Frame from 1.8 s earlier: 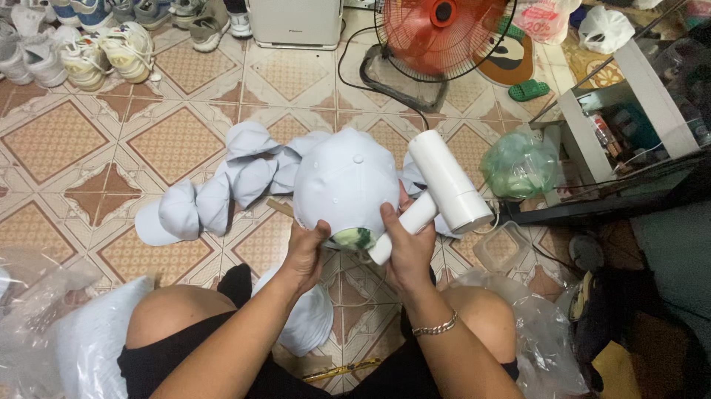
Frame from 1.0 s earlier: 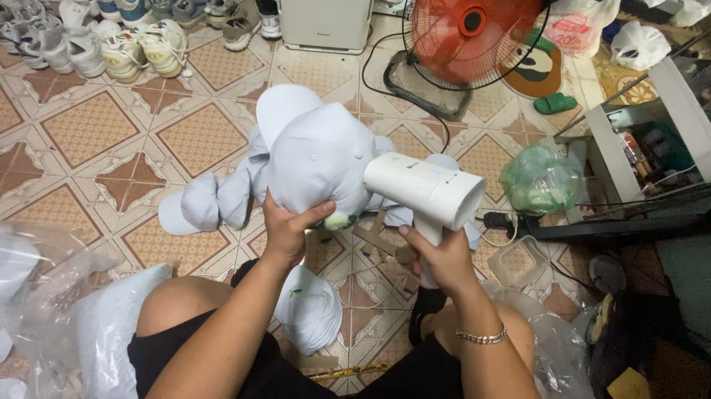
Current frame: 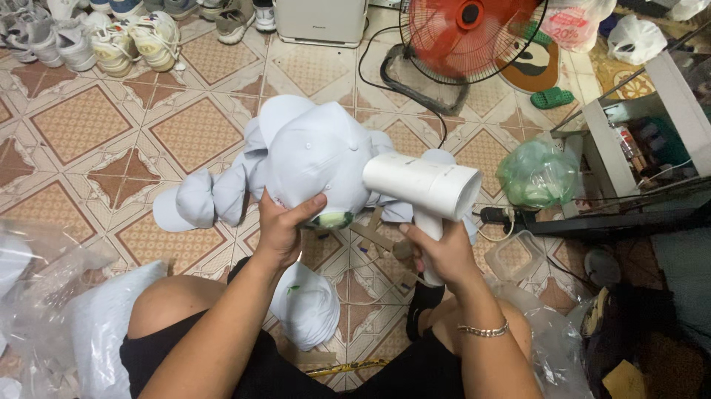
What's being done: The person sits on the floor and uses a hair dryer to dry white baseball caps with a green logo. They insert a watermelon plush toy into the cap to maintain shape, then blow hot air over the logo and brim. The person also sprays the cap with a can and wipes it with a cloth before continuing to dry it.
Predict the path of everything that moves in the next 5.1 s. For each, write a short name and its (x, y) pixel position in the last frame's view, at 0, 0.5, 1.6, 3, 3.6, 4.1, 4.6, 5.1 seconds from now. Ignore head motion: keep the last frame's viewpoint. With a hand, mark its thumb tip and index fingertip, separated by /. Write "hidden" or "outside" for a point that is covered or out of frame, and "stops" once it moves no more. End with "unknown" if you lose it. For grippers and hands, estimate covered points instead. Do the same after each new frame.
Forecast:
white baseball cap with green logo: (314, 153) (322, 165) (318, 165) (363, 160) (324, 172) (325, 183) (318, 186) (324, 189)
white handheld dryer: (423, 194) (428, 194) (404, 217) (452, 213) (427, 193) (418, 189) (413, 200) (413, 186)
watermelon plush toy: (331, 219) (323, 225) (307, 214) hidden hidden hidden hidden hidden
yellow and navy cloth: hidden hidden (378, 175) (310, 186) (274, 183) (277, 173) (273, 163) (275, 177)
left hand: (321, 200)/(301, 165) (310, 197)/(308, 166) (279, 182)/(306, 179) (304, 233)/(328, 177) (300, 212)/(310, 184) (297, 218)/(312, 191) (288, 219)/(306, 191) (290, 221)/(307, 194)
right hand: (398, 233)/(409, 228) (411, 234)/(422, 222) (398, 256)/(403, 232) (416, 213)/(409, 206) (406, 212)/(402, 225) (397, 216)/(400, 220) (408, 225)/(409, 236) (396, 219)/(397, 227)

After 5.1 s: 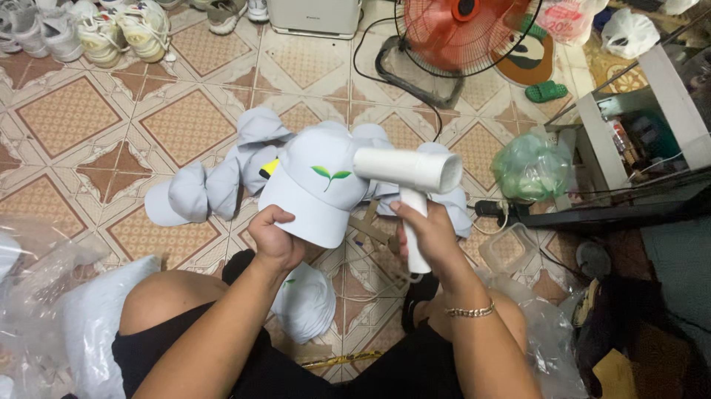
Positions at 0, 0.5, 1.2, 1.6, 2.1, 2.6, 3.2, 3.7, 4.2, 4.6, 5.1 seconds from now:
white baseball cap with green logo: (319, 181) (304, 158) (320, 162) (311, 176) (280, 189) (309, 201) (462, 359) outside (509, 374) (502, 327) (437, 336)
white handheld dryer: (409, 177) (425, 181) (373, 197) (368, 189) (358, 259) (362, 294) stops
watermelon plush toy: hidden (256, 127) (283, 162) (277, 167) hidden hidden (298, 359) outside outside outside outside
green patterned cloth: hidden hidden hidden hidden hidden hidden (403, 365) outside (100, 331) (273, 391) outside
yellow and navy cloth: (269, 168) (259, 143) (304, 170) (301, 165) (227, 181) (258, 189) (408, 382) outside outside outside outside
brown patterned cloth: hidden hidden hidden hidden hidden hidden hidden hidden (425, 259) (404, 246) (381, 280)
left hand: (285, 213)/(302, 185) (292, 214)/(271, 164) (315, 230)/(294, 176) (309, 221)/(287, 176) (265, 203)/(265, 192) (293, 213)/(283, 194) outside outside outside outside (381, 398)/(399, 371)
right hand: (391, 210)/(393, 218) (405, 203)/(408, 208) (362, 230)/(369, 227) (365, 225)/(372, 212) (367, 278)/(376, 273) (354, 260)/(352, 250) (519, 380)/(480, 357) outside (561, 397)/(551, 378) (579, 359)/(564, 337) outside

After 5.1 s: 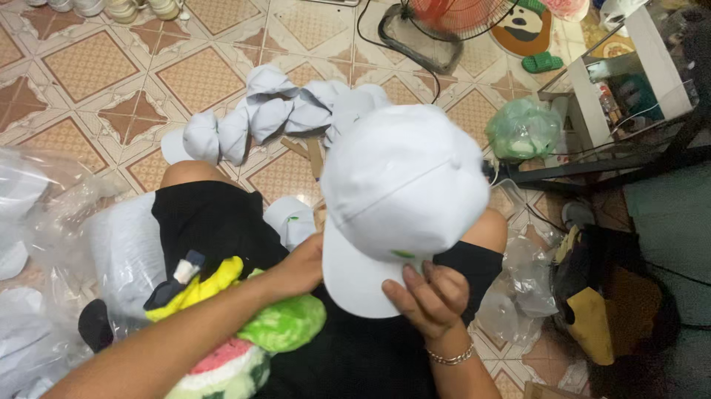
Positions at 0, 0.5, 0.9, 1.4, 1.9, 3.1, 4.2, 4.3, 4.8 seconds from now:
white baseball cap with green logo: (398, 199) (356, 219) (325, 189) (282, 158) (257, 145) (264, 164) (272, 169) (269, 170) (285, 178)
brown patterned cloth: (381, 225) (364, 253) (351, 275) stops
silver spray can: (410, 183) (410, 183) (410, 183) (407, 178) (404, 174) (392, 259) (370, 210) (377, 209) (374, 189)
left hand: (355, 257)/(371, 244) (295, 194)/(336, 189) (267, 174)/(314, 161) (193, 157)/(263, 134) (174, 146)/(238, 127) (158, 179)/(241, 129) (151, 186)/(249, 136) (148, 187)/(243, 134) (197, 201)/(276, 157)
right hand: (392, 279)/(386, 281) (380, 279)/(368, 271) (369, 251)/(353, 222) (397, 159)/(398, 153) (395, 171)/(424, 165) (406, 230)/(423, 174) (355, 223)/(362, 189) (361, 223)/(371, 184) (352, 205)/(367, 163)

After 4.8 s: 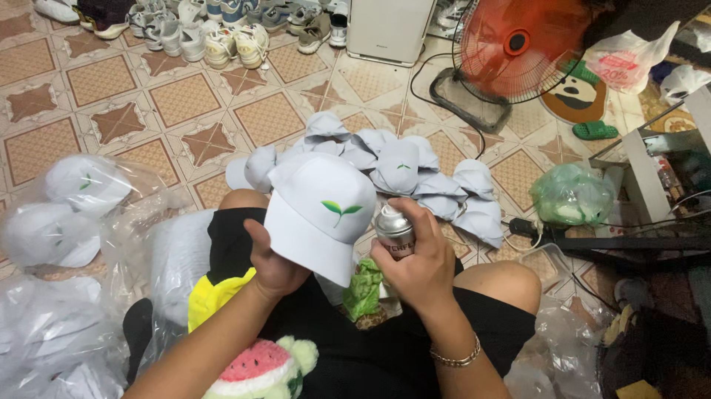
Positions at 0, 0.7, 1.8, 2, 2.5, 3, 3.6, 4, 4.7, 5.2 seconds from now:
white baseball cap with green logo: (319, 213) (323, 209) (330, 196) (377, 227) (388, 235) (412, 219) (334, 201) (352, 211) (381, 183) (401, 243)
silver spray can: (394, 233) (440, 227) (397, 241) hidden hidden hidden (407, 219) (390, 216) stops
brown cardboard strip: hidden hidden hidden hidden hidden hidden hidden (433, 248) (416, 190) (405, 238)
left hand: (243, 224)/(314, 193) (299, 257)/(329, 235) (406, 271)/(362, 200) (390, 275)/(389, 237) (393, 267)/(408, 237) (333, 196)/(301, 187) (334, 236)/(339, 247) (335, 240)/(342, 243) (353, 227)/(362, 235) (355, 264)/(363, 262)
right hand: (374, 245)/(392, 209) (427, 206)/(460, 180) (384, 278)/(388, 254) (427, 276)/(424, 267) (418, 300)/(414, 290) (436, 266)/(434, 258) (421, 234)/(421, 235) (424, 252)/(439, 253) (410, 186)/(406, 174) (410, 235)/(414, 219)

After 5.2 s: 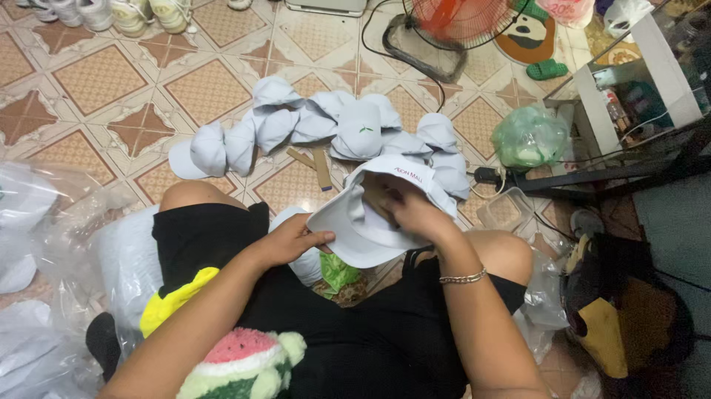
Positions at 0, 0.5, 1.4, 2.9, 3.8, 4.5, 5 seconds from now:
white baseball cap with green logo: (375, 208) (379, 215) (374, 217) (380, 257) (364, 268) (361, 274) (360, 273)
brown cardboard strip: (378, 202) (379, 226) (374, 220) (351, 263) (352, 275) (337, 277) (334, 277)
left hand: (332, 236)/(340, 232) (331, 230)/(337, 224) (331, 222)/(335, 221) (341, 270)/(330, 228) (321, 287)/(314, 230) (318, 276)/(320, 231) (321, 274)/(322, 234)
right hand: (383, 199)/(385, 182) (367, 216)/(369, 201) (368, 214)/(371, 202) (361, 286)/(358, 256) (364, 304)/(354, 264) (351, 302)/(358, 294) (355, 299)/(347, 287)

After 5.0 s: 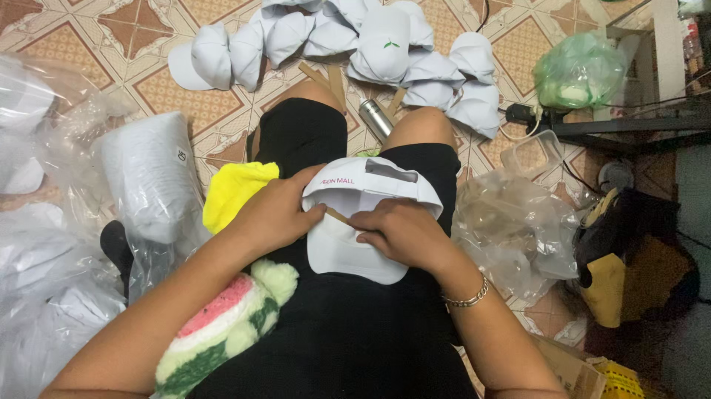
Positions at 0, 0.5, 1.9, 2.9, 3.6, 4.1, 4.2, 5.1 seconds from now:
white baseball cap with green logo: (367, 214) (367, 214) (369, 211) (362, 220) (332, 214) (331, 228) (334, 235) (366, 271)
brown cardboard strip: (339, 215) (333, 216) (366, 219) (356, 219) hidden hidden hidden hidden
left hand: (324, 210)/(328, 167) (341, 230)/(324, 161) (328, 207)/(315, 154) (316, 239)/(330, 194) (352, 203)/(375, 200) (274, 165)/(323, 165) (281, 158)/(326, 167) (350, 189)/(377, 208)
right hand: (358, 240)/(351, 226) (355, 241)/(351, 231) (412, 201)/(438, 203) (424, 234)/(398, 219) (358, 266)/(376, 223) (434, 195)/(399, 174) (412, 194)/(380, 184) (421, 209)/(381, 219)

